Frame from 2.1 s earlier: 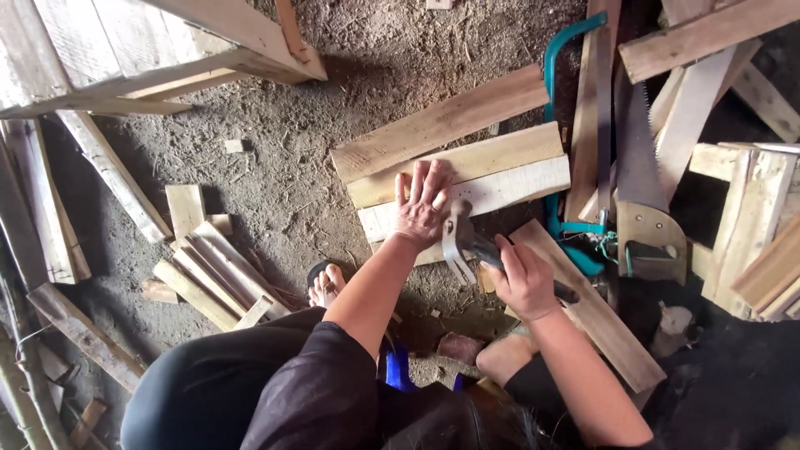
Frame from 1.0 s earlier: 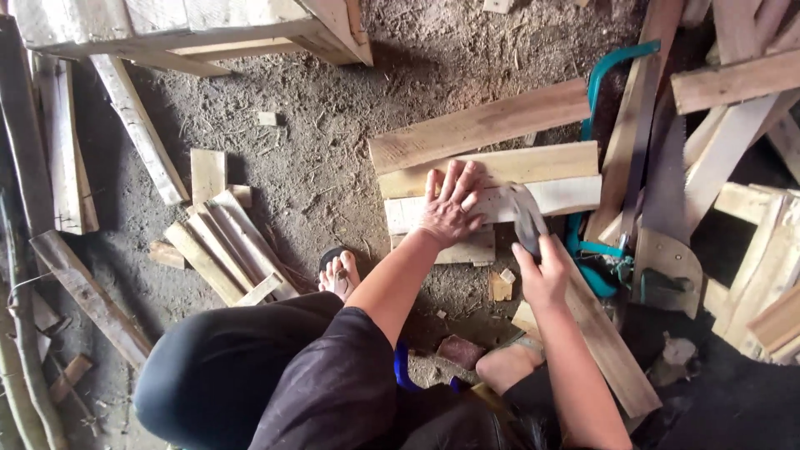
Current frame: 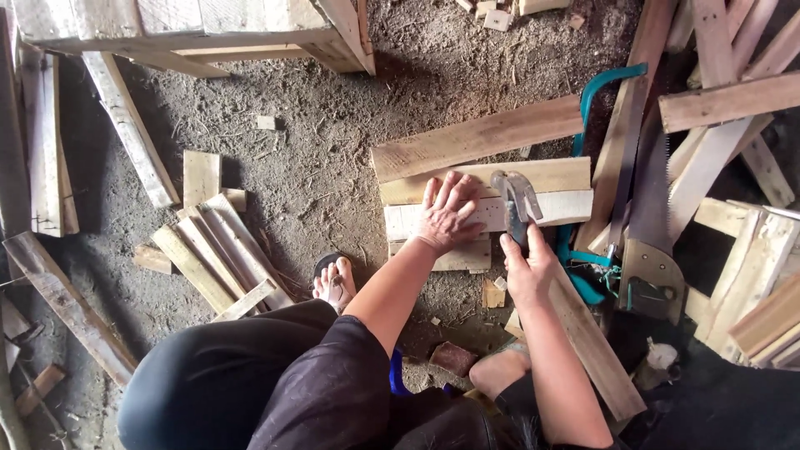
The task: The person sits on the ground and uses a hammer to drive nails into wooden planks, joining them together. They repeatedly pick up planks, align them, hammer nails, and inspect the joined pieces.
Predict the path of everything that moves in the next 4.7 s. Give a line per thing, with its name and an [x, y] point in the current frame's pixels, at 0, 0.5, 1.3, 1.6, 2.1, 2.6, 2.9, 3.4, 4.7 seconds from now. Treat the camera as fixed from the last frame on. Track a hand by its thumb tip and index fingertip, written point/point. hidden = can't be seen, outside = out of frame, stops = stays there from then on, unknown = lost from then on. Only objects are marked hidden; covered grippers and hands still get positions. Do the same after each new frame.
claw hammer with black handle: [518, 228] [511, 222] [534, 254] [532, 248] [535, 217] [534, 226] [522, 248] [506, 254] [508, 252]
brown wooden plank: [478, 136] [478, 136] [481, 130] [486, 137] [478, 136] [469, 141] [465, 161] [454, 179] [456, 180]
joined yellow and white planks: [488, 198] [488, 198] [489, 193] [489, 193] [489, 190] [483, 200] [484, 215] [469, 231] [469, 232]
left hand: [483, 228]/[478, 195] [484, 227]/[477, 197] [448, 173]/[428, 108] [432, 172]/[436, 125] [438, 173]/[429, 126] [439, 165]/[421, 146] [427, 191]/[413, 170] [439, 222]/[423, 172] [429, 225]/[422, 176]
right hand: [500, 233]/[515, 223] [492, 228]/[508, 213] [524, 255]/[530, 253] [524, 245]/[531, 240] [514, 214]/[528, 213] [509, 214]/[536, 204] [494, 242]/[525, 230] [489, 253]/[504, 249] [490, 252]/[505, 252]

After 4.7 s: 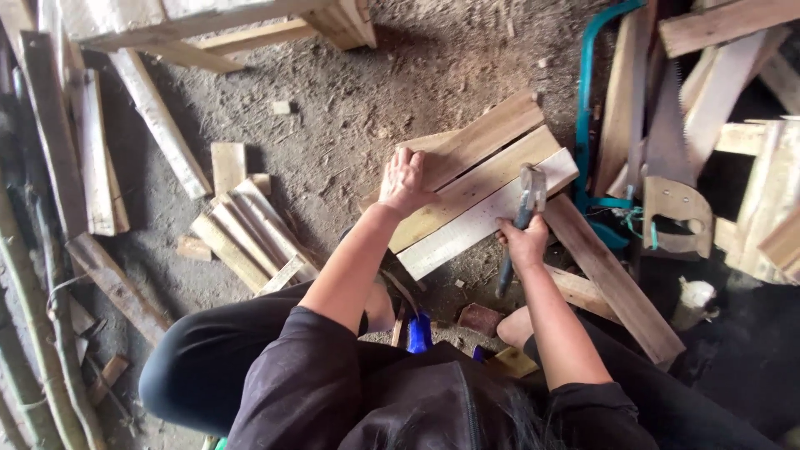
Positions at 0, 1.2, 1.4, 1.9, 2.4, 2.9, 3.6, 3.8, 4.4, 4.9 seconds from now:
claw hammer with black handle: [521, 222] [493, 266] [493, 266] [493, 266] [493, 266] [493, 266] [493, 266] hidden hidden hidden
brown wooden plank: [458, 154] [443, 134] [449, 133] [452, 134] [448, 136] [451, 132] outside outside [445, 445] [467, 379]
joined yellow and white planks: [476, 204] [468, 189] [466, 188] [460, 192] [449, 191] [453, 207] outside outside outside outside
left hand: [435, 201]/[422, 154] [361, 187]/[364, 194] [361, 188]/[367, 193] [360, 149]/[363, 159] [350, 146]/[354, 152] [326, 152]/[332, 155] outside [278, 415]/[290, 400] [299, 399]/[292, 383] [283, 391]/[277, 390]
right hand: [499, 220]/[514, 218] [543, 192]/[548, 198] [553, 141]/[567, 131] [541, 172]/[554, 170] [537, 159]/[544, 167] [577, 178]/[598, 149] outside outside outside outside/[560, 429]

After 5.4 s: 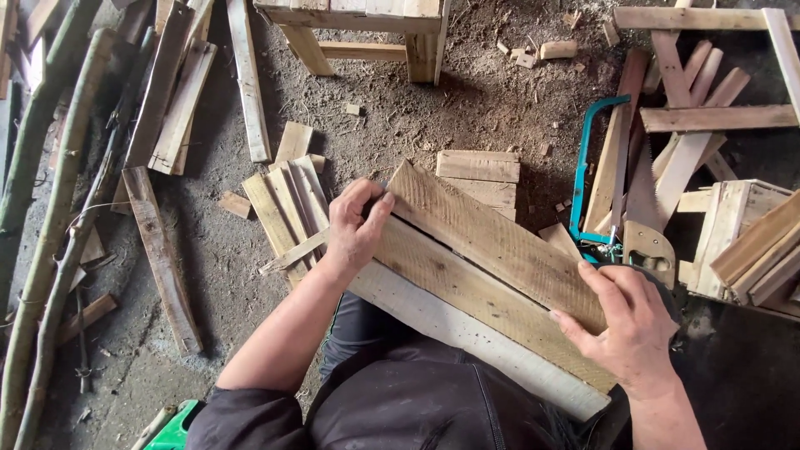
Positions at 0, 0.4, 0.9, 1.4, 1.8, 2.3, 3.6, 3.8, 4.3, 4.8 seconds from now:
brown wooden plank: [512, 247] [515, 244] [518, 243] [527, 255] [515, 242] [523, 243] [517, 233] [523, 236] [556, 218] [521, 232]
joined yellow and white planks: [478, 310] [486, 311] [477, 310] [475, 310] [474, 305] [478, 303] [477, 303] [482, 304] [457, 306] [467, 311]
left hand: [391, 197]/[387, 210] [460, 278]/[478, 264] [482, 310]/[491, 283] [481, 303]/[485, 288] [481, 305]/[487, 279] [482, 305]/[491, 276] [487, 302]/[493, 276] [490, 303]/[497, 277] [471, 300]/[472, 281] [463, 251]/[454, 251]
right hand: [560, 310]/[584, 265] [534, 310]/[559, 236] [531, 302]/[558, 236] [537, 309]/[554, 231] [548, 310]/[566, 239] [545, 310]/[567, 239] [541, 303]/[557, 232] [548, 308]/[564, 235] [597, 310]/[582, 231] [547, 311]/[564, 232]

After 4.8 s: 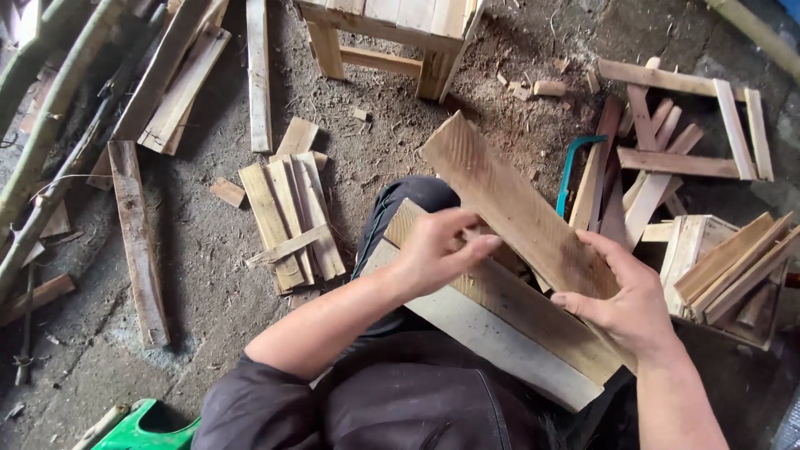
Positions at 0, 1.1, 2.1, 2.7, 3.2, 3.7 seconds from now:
brown wooden plank: [538, 235] [548, 254] [590, 266] [621, 347] [722, 176] [544, 197]
joined yellow and white planks: [494, 306] [494, 306] [489, 302] [474, 315] [568, 145] [478, 187]
left hand: [492, 244]/[480, 244] [449, 177]/[449, 182] [395, 229]/[391, 219] [384, 241]/[371, 257] [446, 76]/[450, 94] [414, 155]/[415, 172]
right hand: [558, 310]/[578, 238] [600, 271]/[583, 245] [612, 317]/[621, 280] [604, 396]/[614, 399] [715, 195]/[737, 212] [544, 191]/[555, 202]

